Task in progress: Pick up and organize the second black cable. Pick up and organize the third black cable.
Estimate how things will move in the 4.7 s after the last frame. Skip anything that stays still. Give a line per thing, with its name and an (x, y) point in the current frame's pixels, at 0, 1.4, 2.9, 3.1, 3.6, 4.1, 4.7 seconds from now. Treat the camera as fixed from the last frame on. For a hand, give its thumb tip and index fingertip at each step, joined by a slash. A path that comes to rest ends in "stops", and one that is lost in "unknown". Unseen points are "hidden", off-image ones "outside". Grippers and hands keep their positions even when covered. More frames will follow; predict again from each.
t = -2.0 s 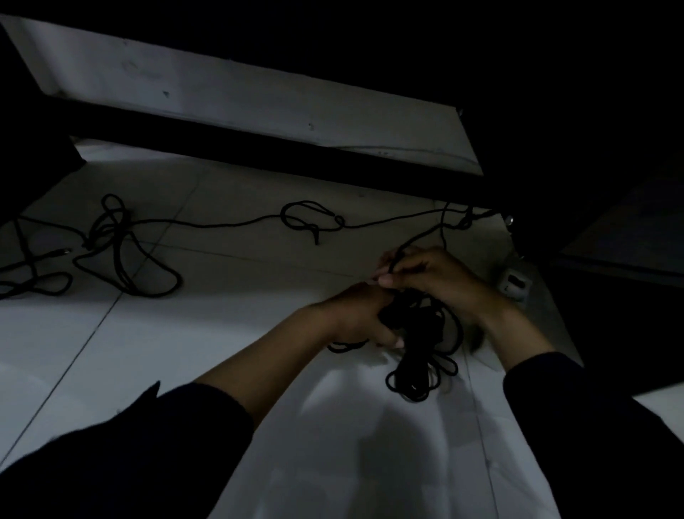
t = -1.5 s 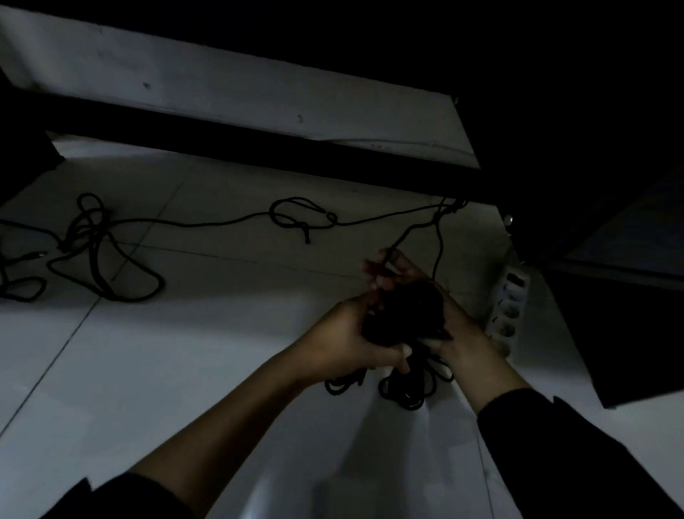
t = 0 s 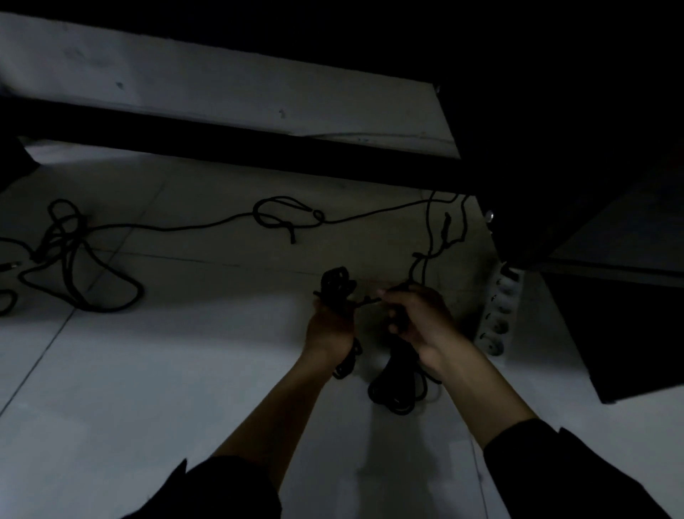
black cable wound into a bundle: (340, 310) (366, 333) (373, 335) (373, 335) (366, 335) (372, 327) (372, 327)
long black cable with metal plug: (64, 248) (64, 248) (64, 248) (64, 248) (64, 248) (64, 248) (47, 260)
left hand: (349, 310)/(338, 311) (361, 323)/(337, 316) (373, 330)/(342, 327) (372, 328)/(342, 328) (305, 322)/(293, 308) (52, 314)/(56, 310) outside
right hand: (380, 299)/(380, 298) (394, 340)/(397, 324) (393, 340)/(394, 333) (393, 340)/(394, 330) (343, 321)/(346, 308) (131, 309)/(138, 297) (49, 302)/(50, 267)

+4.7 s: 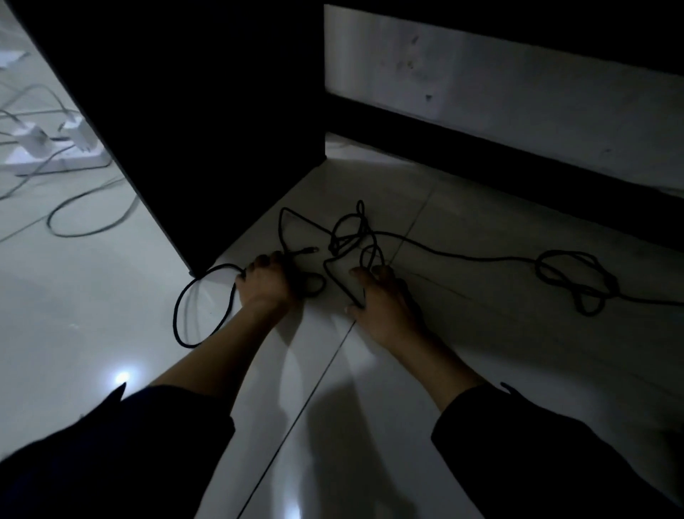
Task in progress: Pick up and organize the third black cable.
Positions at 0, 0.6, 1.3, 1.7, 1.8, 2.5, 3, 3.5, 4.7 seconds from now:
long black cable with metal plug: (331, 251) (373, 307) (428, 367) (460, 412) (468, 423) (571, 451) (665, 497) (607, 458) outside
left hand: (290, 279)/(277, 256) (374, 358)/(383, 335) (486, 448)/(469, 447) (605, 518)/outside outside outside outside outside outside
right hand: (351, 302)/(354, 266) (435, 379)/(431, 357) (559, 497)/(560, 492) outside outside/(667, 504) outside unknown

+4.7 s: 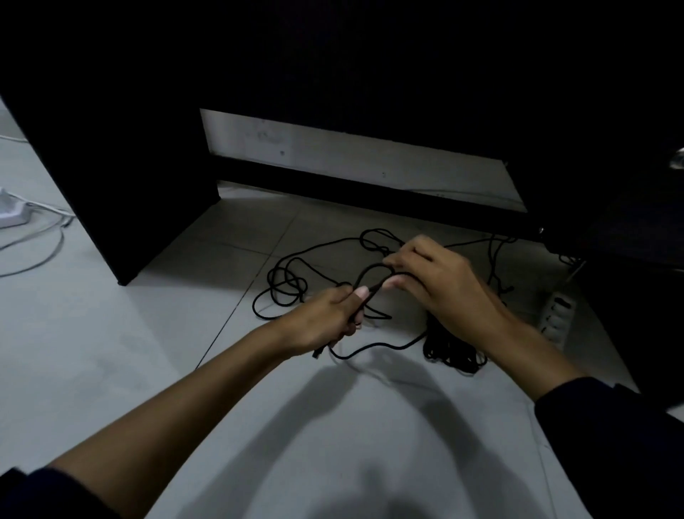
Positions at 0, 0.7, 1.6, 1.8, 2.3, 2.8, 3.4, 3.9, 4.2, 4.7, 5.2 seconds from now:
long black cable with metal plug: (351, 300) (364, 302) (369, 298) (356, 288) (344, 289) (355, 299) (371, 292) (379, 297) (366, 278) (332, 272) (364, 293)
left hand: (369, 284)/(361, 318) (381, 288)/(382, 321) (385, 287)/(387, 304) (370, 269)/(373, 289) (350, 281)/(353, 299) (384, 303)/(373, 317) (386, 294)/(398, 280) (397, 294)/(397, 307) (378, 263)/(379, 285) (343, 248)/(343, 268) (378, 279)/(376, 306)
right hand: (389, 280)/(390, 261) (383, 272)/(382, 292) (388, 240)/(364, 272) (373, 282)/(330, 314) (372, 328)/(373, 332) (388, 310)/(378, 288) (378, 248)/(388, 275) (383, 233)/(391, 261) (386, 264)/(343, 302) (374, 343)/(382, 355) (375, 292)/(389, 287)

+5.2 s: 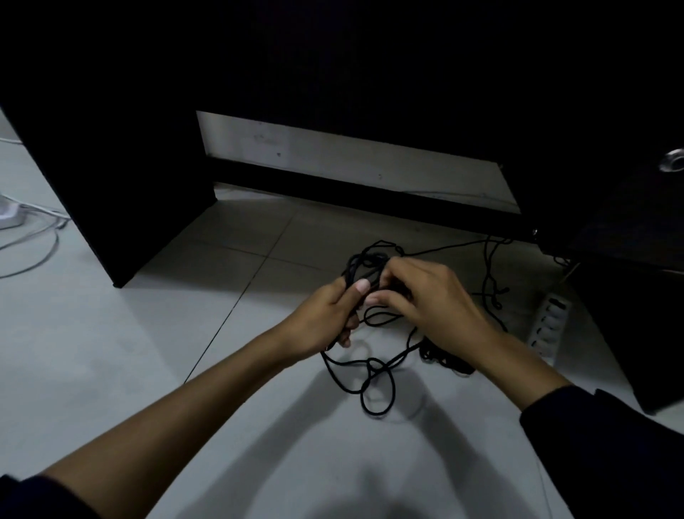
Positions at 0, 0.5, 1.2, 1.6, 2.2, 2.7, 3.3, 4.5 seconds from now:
long black cable with metal plug: (358, 294) (365, 302) (370, 285) (373, 283) (408, 265) (384, 271) (388, 306) (387, 286)
left hand: (372, 280)/(371, 307) (383, 298)/(388, 296) (390, 284)/(391, 293) (389, 281)/(394, 295) (362, 344)/(356, 356) (394, 303)/(363, 272) (346, 308)/(337, 306) (367, 297)/(379, 329)
right hand: (369, 294)/(383, 288) (378, 259)/(381, 270) (382, 216)/(369, 251) (355, 253)/(335, 266) (392, 232)/(386, 250) (363, 245)/(358, 270) (353, 283)/(372, 317) (362, 258)/(364, 295)

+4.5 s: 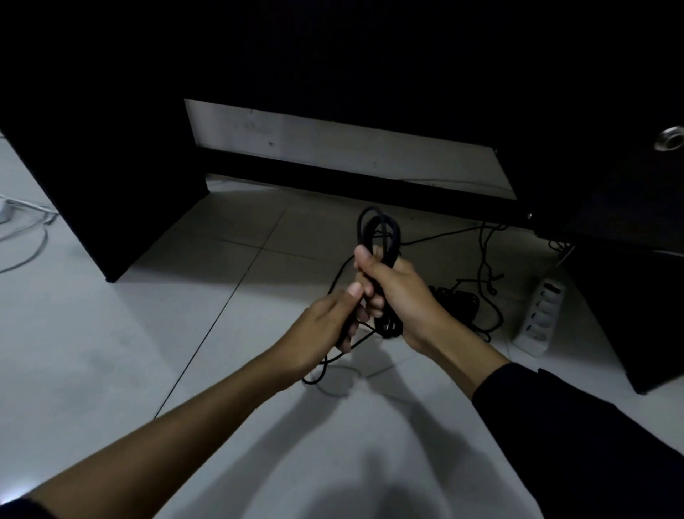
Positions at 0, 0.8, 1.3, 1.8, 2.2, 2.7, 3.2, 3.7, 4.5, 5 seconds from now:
long black cable with metal plug: (382, 273) (392, 271) (376, 283) (366, 295) (361, 290) (392, 261) (394, 253) (371, 275) (398, 263) (393, 280)
left hand: (362, 284)/(375, 316) (348, 317)/(342, 336) (370, 294)/(357, 309) (334, 272)/(334, 276) (344, 255)/(319, 245) (364, 306)/(374, 328) (358, 356)/(357, 376) (352, 291)/(355, 295) (306, 347)/(308, 328) (329, 299)/(334, 301)
right hand: (356, 246)/(359, 282) (368, 241)/(369, 262) (350, 259)/(350, 283) (325, 299)/(338, 307) (330, 289)/(330, 299) (368, 235)/(355, 255) (370, 224)/(374, 240) (342, 261)/(341, 276) (369, 245)/(374, 256) (356, 251)/(369, 280)

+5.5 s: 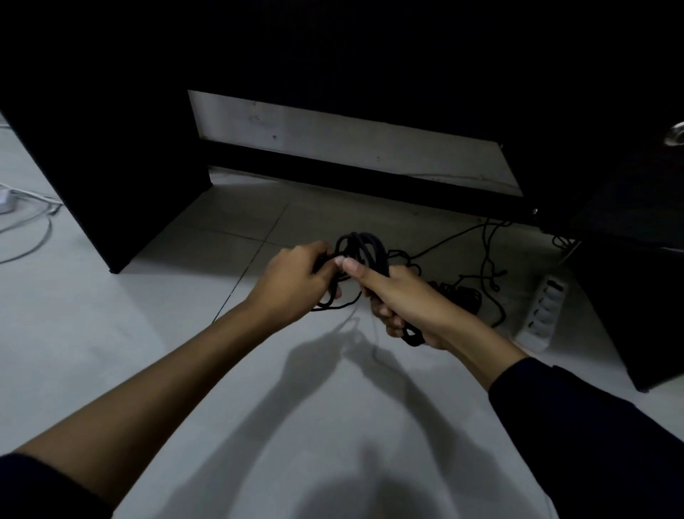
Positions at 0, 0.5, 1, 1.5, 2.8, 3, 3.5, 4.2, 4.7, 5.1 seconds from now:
long black cable with metal plug: (379, 281) (391, 277) (395, 269) (394, 267) (383, 266) (402, 253) (416, 244) (420, 232) (412, 239) (419, 234)
left hand: (342, 252)/(343, 265) (352, 296)/(336, 301) (335, 307)/(313, 310) (367, 320)/(338, 294) (362, 272)/(351, 263) (353, 280)/(346, 285) (327, 275)/(331, 308) (376, 281)/(386, 296) (382, 274)/(381, 304) (359, 316)/(366, 337)
right hand: (347, 259)/(370, 297) (360, 247)/(375, 283) (366, 237)/(379, 271) (366, 237)/(382, 272) (352, 252)/(363, 276) (373, 236)/(397, 263) (394, 219)/(377, 254) (403, 204)/(396, 224) (389, 214)/(380, 234) (402, 200)/(397, 222)

